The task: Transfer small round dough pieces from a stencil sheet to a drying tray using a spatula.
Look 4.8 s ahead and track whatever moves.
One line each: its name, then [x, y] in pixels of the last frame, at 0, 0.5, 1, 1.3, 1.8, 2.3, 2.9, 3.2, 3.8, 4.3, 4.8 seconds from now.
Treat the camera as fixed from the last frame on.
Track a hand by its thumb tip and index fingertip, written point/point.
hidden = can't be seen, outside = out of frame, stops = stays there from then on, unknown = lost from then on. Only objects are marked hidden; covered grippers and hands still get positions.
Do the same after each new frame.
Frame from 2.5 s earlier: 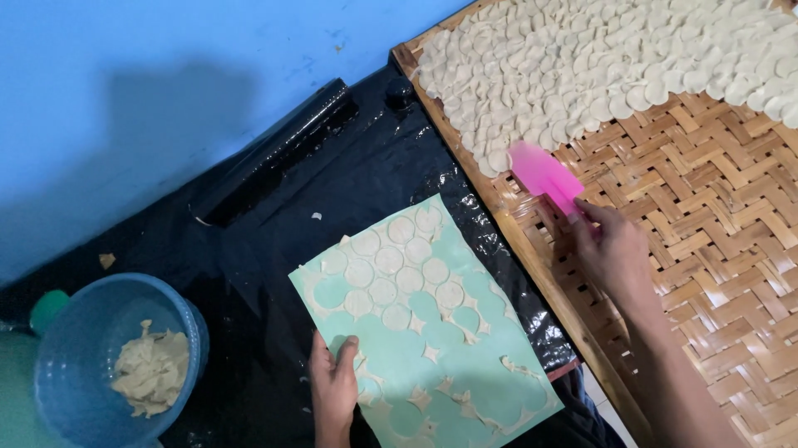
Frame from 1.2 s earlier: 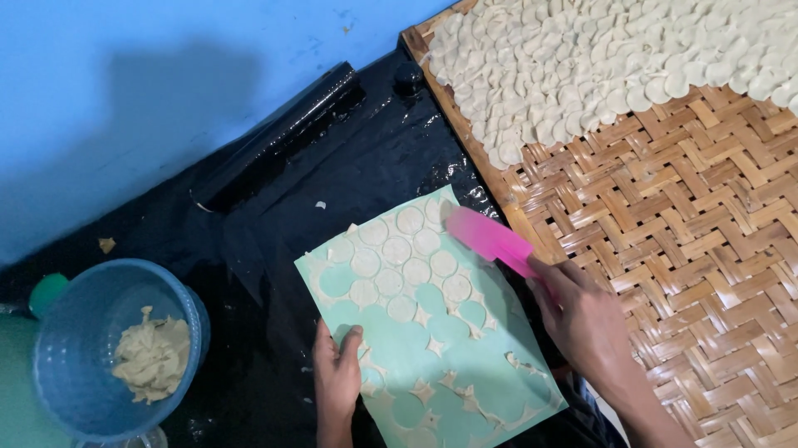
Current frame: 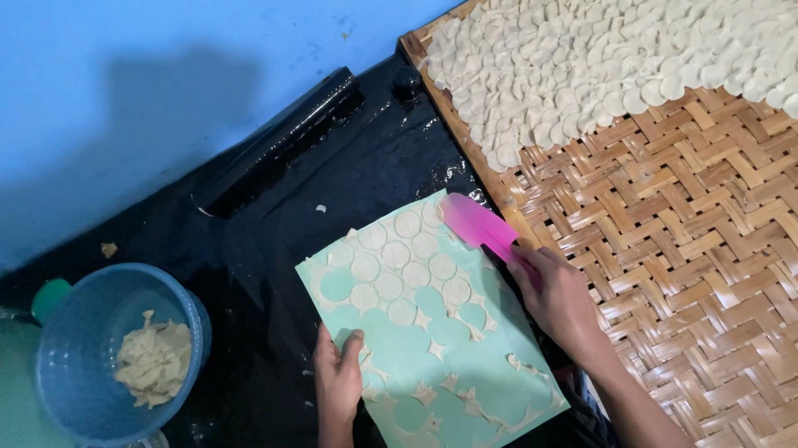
pink spatula: [486, 229] [493, 234] [486, 239] [488, 251] [499, 264] [486, 272] [550, 219] [566, 178] [585, 168] [502, 265] [505, 277]
round dough piece: [443, 266] [443, 266] [443, 266] [443, 266] [443, 266] [437, 270] [507, 197] [526, 152] stops
right hand: [514, 267]/[517, 250] [528, 280]/[521, 263] [521, 282]/[518, 259] [528, 293]/[525, 270] [538, 294]/[538, 278] [526, 299]/[529, 293] [582, 265]/[583, 251] [590, 218]/[595, 205] [606, 220]/[614, 196] [550, 301]/[545, 277] [556, 309]/[551, 290]

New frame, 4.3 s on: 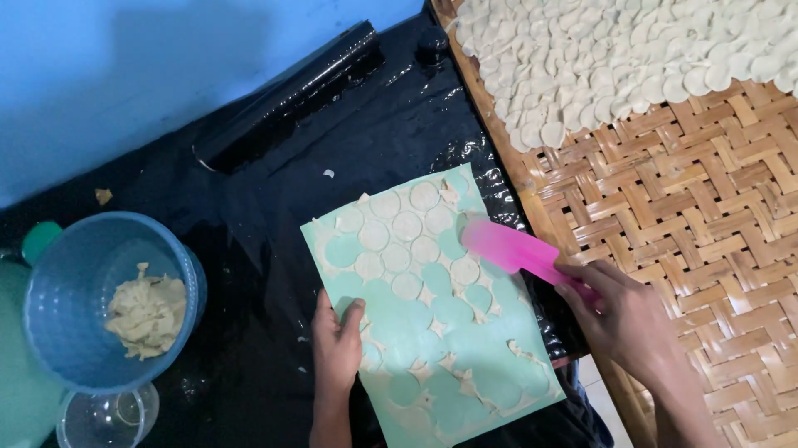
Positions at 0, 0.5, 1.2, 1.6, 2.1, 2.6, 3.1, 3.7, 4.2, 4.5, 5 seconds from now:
pink spatula: [517, 251] [519, 263] [526, 281] [538, 250] [507, 282] [500, 280] [504, 275] [530, 269] [509, 275] [508, 289] [596, 188]
round dough piece: [465, 270] [465, 270] [465, 270] [465, 270] [465, 270] [465, 270] [465, 270] [465, 270] [465, 270] [453, 283] [558, 158]
right hand: [564, 291]/[560, 267] [568, 300]/[565, 280] [572, 318]/[577, 298] [575, 296]/[582, 280] [550, 320]/[558, 305] [545, 325]/[547, 308] [547, 317]/[551, 300] [570, 314]/[575, 292] [547, 312]/[550, 293] [553, 323]/[550, 314] [619, 234]/[628, 223]

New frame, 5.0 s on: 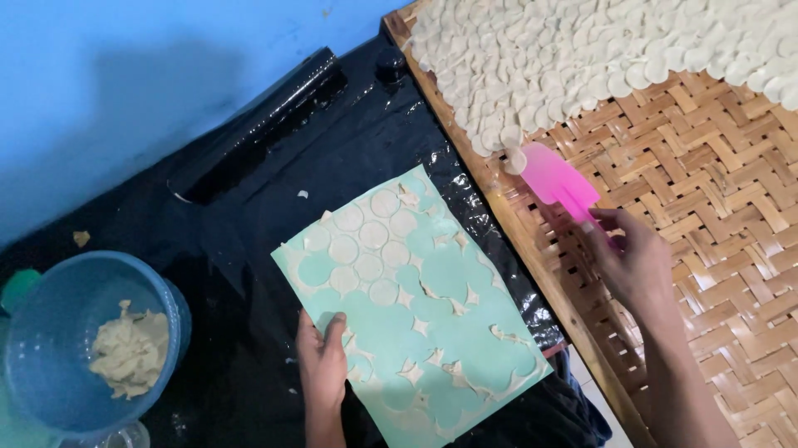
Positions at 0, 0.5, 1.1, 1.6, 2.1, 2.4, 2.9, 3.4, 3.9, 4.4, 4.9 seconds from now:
pink spatula: [560, 184] [540, 178] [495, 244] [450, 284] [439, 285] [443, 286] [558, 178] [562, 172] [460, 254] [466, 250] [455, 255]
round dough piece: [514, 161] [492, 159] [491, 161] [491, 161] [491, 161] [491, 161] [491, 161] [491, 161] hidden hidden hidden
round dough piece: [383, 292] [383, 292] [383, 292] [383, 292] [383, 292] [393, 288] [525, 152] [509, 157] hidden hidden hidden
right hand: [585, 226]/[594, 215] [564, 212]/[573, 200] [539, 282]/[540, 260] [492, 322]/[493, 301] [485, 313]/[483, 294] [493, 316]/[488, 308] [585, 225]/[591, 214] [585, 211]/[595, 200] [504, 291]/[508, 273] [503, 288]/[506, 268] [493, 284]/[497, 266]

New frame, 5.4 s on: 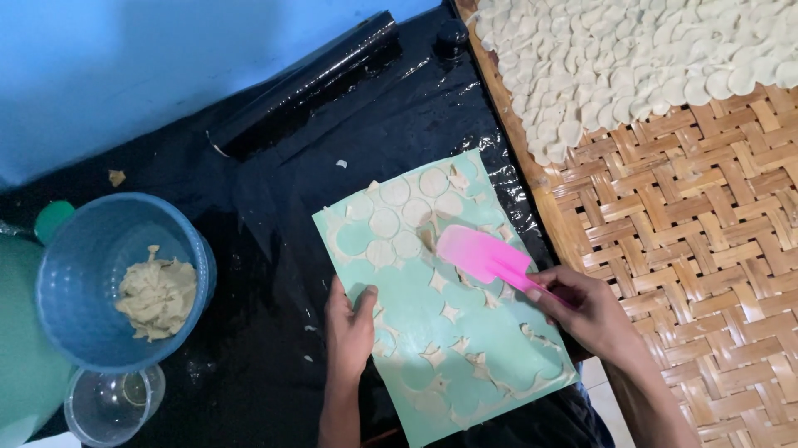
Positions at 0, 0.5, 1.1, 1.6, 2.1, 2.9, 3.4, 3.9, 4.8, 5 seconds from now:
pink spatula: [490, 259] [502, 243] [483, 258] [497, 266] [525, 241] [546, 272] [533, 241] [517, 245] [627, 170] [601, 182]
round dough piece: [428, 238] [436, 238] [433, 245] [454, 251] [472, 225] [472, 225] [472, 225] [470, 229] [566, 147] hidden
right hand: [532, 298]/[529, 289] [537, 278]/[544, 262] [525, 297]/[517, 286] [539, 306]/[530, 296] [556, 281]/[563, 265] [584, 311]/[592, 293] [566, 282]/[573, 265] [555, 286]/[550, 278] [643, 216]/[657, 207] [621, 233]/[631, 217]

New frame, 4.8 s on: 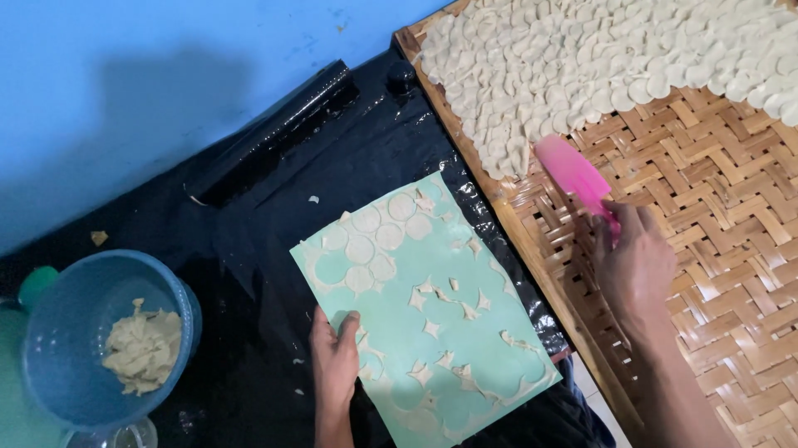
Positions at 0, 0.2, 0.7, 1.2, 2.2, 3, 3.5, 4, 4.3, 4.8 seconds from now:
pink spatula: [579, 177] [555, 192] [436, 260] [431, 257] [492, 249] [585, 171] [432, 265] [409, 270] [403, 269] [423, 274]
round dough piece: [383, 268] [383, 268] [383, 268] [383, 268] [446, 243] [533, 148] stops
round dough piece: [358, 279] [358, 279] [358, 279] [358, 279] [358, 279] [358, 279] [358, 279] [358, 279] [356, 276] [376, 278]
right hand: [599, 219]/[610, 210] [579, 238]/[586, 222] [479, 297]/[478, 276] [469, 286]/[469, 270] [538, 288]/[531, 281] [605, 213]/[614, 199] [479, 296]/[478, 277] [449, 298]/[449, 279] [443, 298]/[444, 278] [470, 304]/[462, 299]

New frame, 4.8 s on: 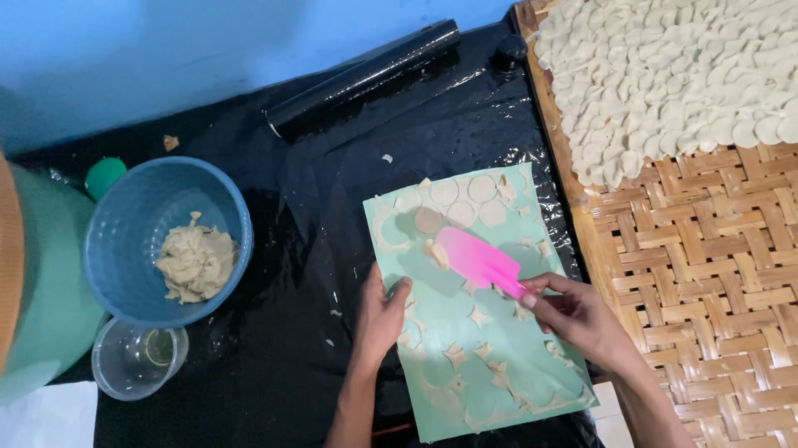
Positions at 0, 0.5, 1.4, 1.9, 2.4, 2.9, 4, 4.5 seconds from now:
pink spatula: [483, 263] [649, 214] [712, 200] [497, 234] [483, 232] [474, 246] [718, 200] [685, 217]
mint green stencil sheet: [479, 300] [476, 300] [477, 302] [480, 301] [480, 302] [482, 302] [517, 313] [545, 317]
round dough piece: [438, 254] [619, 180] hidden hidden hidden hidden hidden hidden
left hand: [408, 281]/[402, 258] [409, 282]/[402, 264] [408, 281]/[398, 260] [410, 278]/[403, 254] [411, 280]/[404, 258] [412, 280]/[403, 255] [449, 288]/[445, 263] [473, 278]/[469, 252]
right hand: [526, 304]/[517, 297] [665, 265]/[666, 257] [712, 252]/[726, 249] [531, 278]/[533, 260] [516, 278]/[518, 260] [514, 288]/[512, 272] [721, 254]/[724, 248] [709, 273]/[725, 261]

